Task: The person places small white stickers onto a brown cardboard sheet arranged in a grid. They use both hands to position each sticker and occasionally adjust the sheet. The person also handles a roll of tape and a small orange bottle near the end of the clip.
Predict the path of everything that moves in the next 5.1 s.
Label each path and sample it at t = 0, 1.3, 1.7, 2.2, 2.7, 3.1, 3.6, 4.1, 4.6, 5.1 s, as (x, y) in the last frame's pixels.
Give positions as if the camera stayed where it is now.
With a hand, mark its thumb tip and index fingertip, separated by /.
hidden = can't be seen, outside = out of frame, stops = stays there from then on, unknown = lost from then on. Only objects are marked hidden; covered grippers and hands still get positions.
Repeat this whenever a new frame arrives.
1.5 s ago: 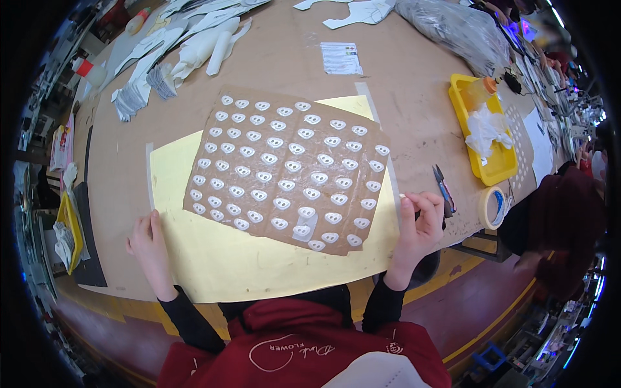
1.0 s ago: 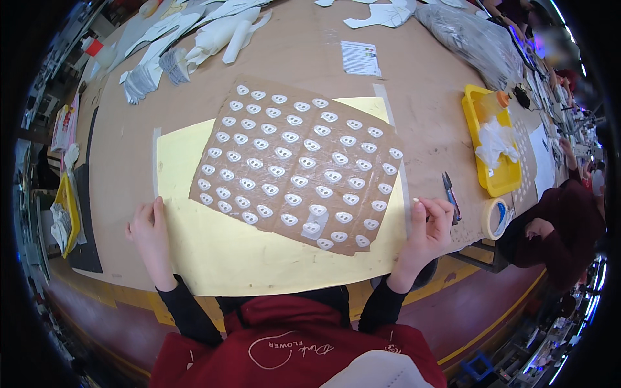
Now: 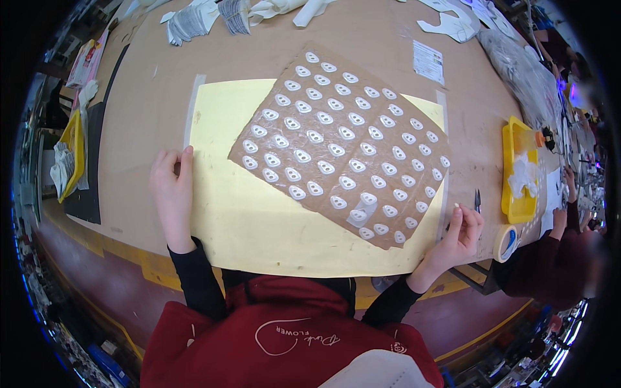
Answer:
small wad of masking tape: (457, 206) (328, 189) (315, 186) (315, 178) (317, 178) (322, 167) (322, 165) (313, 181) (315, 180) (349, 173)
left hand: (188, 149)/(180, 167) (337, 235)/(326, 196) (340, 232)/(324, 196) (338, 232)/(325, 194) (335, 233)/(325, 195) (335, 231)/(323, 194) stops
right hand: (455, 211)/(458, 207) (340, 191)/(339, 184) (323, 185)/(324, 180) (324, 179)/(324, 170) (326, 179)/(329, 175) (329, 171)/(333, 166) (330, 170)/(332, 165) (332, 189)/(320, 179) (329, 182)/(322, 173) (336, 181)/(338, 174)

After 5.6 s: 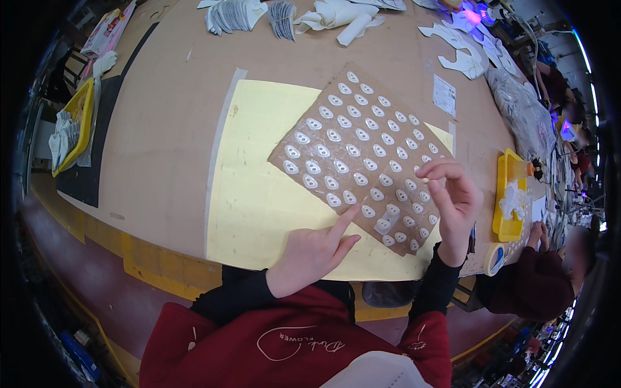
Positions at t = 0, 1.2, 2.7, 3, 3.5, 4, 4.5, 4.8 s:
small wad of masking tape: (425, 180) (357, 168) (309, 173) (307, 173) (306, 181) (307, 175) (307, 167) (333, 144)
left hand: (353, 240)/(355, 205) (328, 222)/(320, 187) stops
right hand: (421, 186)/(425, 179) (366, 176)/(362, 167) (323, 173)/(317, 165) (318, 174)/(315, 167) (319, 182)/(313, 174) (317, 177)/(313, 170) (321, 170)/(314, 162) (330, 154)/(319, 147)

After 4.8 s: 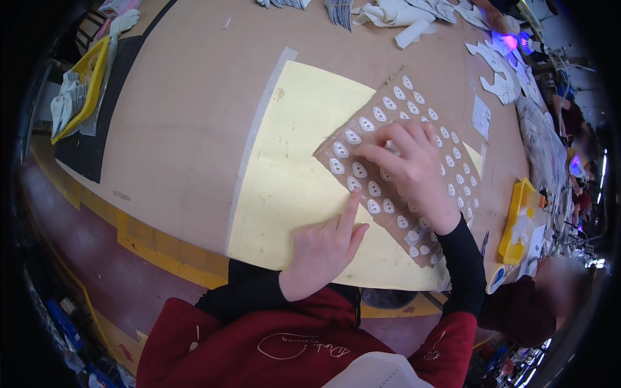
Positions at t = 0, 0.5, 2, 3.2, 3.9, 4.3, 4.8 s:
small wad of masking tape: (384, 151) (445, 122) (324, 165) (404, 131) (403, 146) (402, 145) (358, 175)
left hand: (361, 226)/(356, 189) (363, 232)/(355, 213) (353, 213)/(339, 173) (353, 214)/(343, 184) (346, 212)/(336, 199) (348, 212)/(337, 199) (349, 212)/(350, 191)
right hand: (377, 159)/(368, 151) (444, 128)/(438, 121) (334, 165)/(331, 159) (412, 136)/(410, 129) (412, 152)/(410, 145) (411, 152)/(411, 144) (369, 178)/(368, 173)

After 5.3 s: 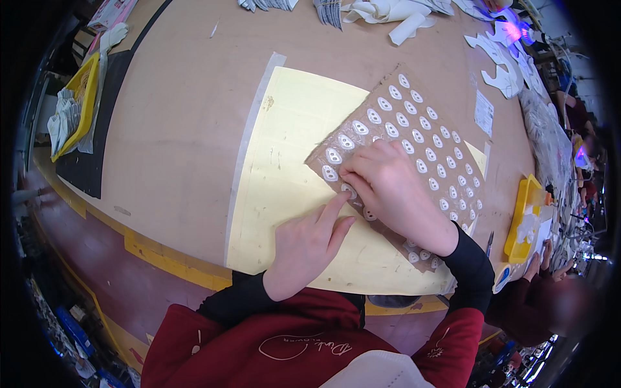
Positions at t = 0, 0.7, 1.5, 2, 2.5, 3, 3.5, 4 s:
roll of masking tape: (502, 278) (502, 278) (502, 278) (502, 278) (501, 297) (501, 289) (495, 282) (485, 277)
small wad of masking tape: (394, 170) (450, 152) (441, 299) hidden hidden hidden hidden hidden
left hand: (347, 219)/(346, 195) (338, 217)/(333, 186) (288, 189)/(274, 157) (277, 158)/(258, 112) (405, 257)/(424, 229) (475, 307)/(494, 289) (467, 294)/(480, 276) (456, 281)/(472, 264)
right hand: (352, 176)/(352, 174) (456, 162)/(450, 144) (438, 303)/(440, 302) (457, 297)/(464, 297) (484, 302)/(489, 303) (461, 297)/(483, 297) (450, 291)/(474, 290) (445, 287)/(469, 286)

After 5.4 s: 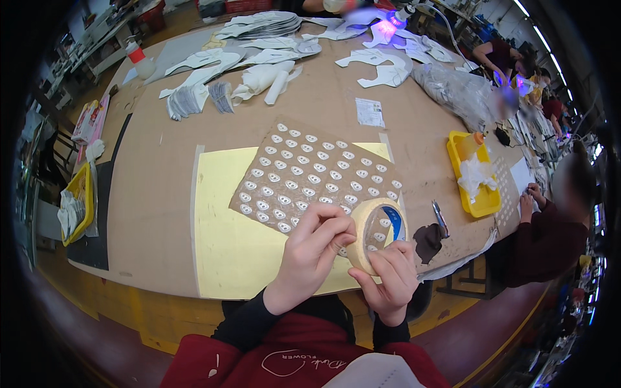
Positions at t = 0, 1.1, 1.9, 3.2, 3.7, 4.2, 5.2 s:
roll of masking tape: (377, 236) (368, 268) (401, 258) (455, 223) stops
piece of masking tape: hidden hidden (393, 276) (331, 277) (326, 265) (341, 264) (319, 277)
left hand: (348, 235)/(347, 231) (349, 251)/(349, 254) (373, 286)/(381, 275) (325, 277)/(327, 259) (320, 275)/(322, 259) (320, 278)/(325, 261) (314, 287)/(315, 269)
right hand: (345, 269)/(364, 252) (341, 305)/(360, 280) (407, 278)/(401, 272) (337, 287)/(334, 263) (329, 273)/(331, 265) (340, 265)/(344, 256) (322, 279)/(322, 270)

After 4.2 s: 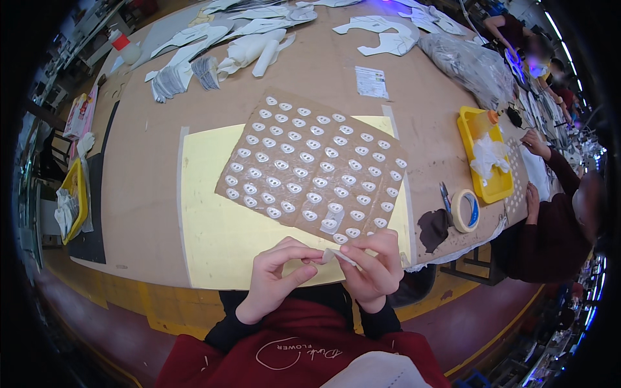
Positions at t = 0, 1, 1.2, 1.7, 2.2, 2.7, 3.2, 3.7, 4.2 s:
piece of masking tape: (335, 256) (311, 269) (301, 269) (308, 265) (323, 255) (318, 263) (324, 322) (316, 293) (416, 226)
left hand: (312, 271)/(318, 252) (306, 280)/(306, 262) (295, 270)/(296, 263) (303, 268)/(301, 252) (316, 273)/(316, 263) (312, 270)/(309, 260) (319, 325)/(329, 307) (312, 295)/(315, 259) (226, 194)/(213, 164)
right hand: (334, 257)/(338, 249) (315, 271)/(315, 262) (307, 273)/(307, 264) (315, 270)/(314, 264) (336, 262)/(329, 250) (330, 289)/(335, 258) (322, 325)/(321, 319) (314, 297)/(317, 295) (422, 228)/(420, 226)

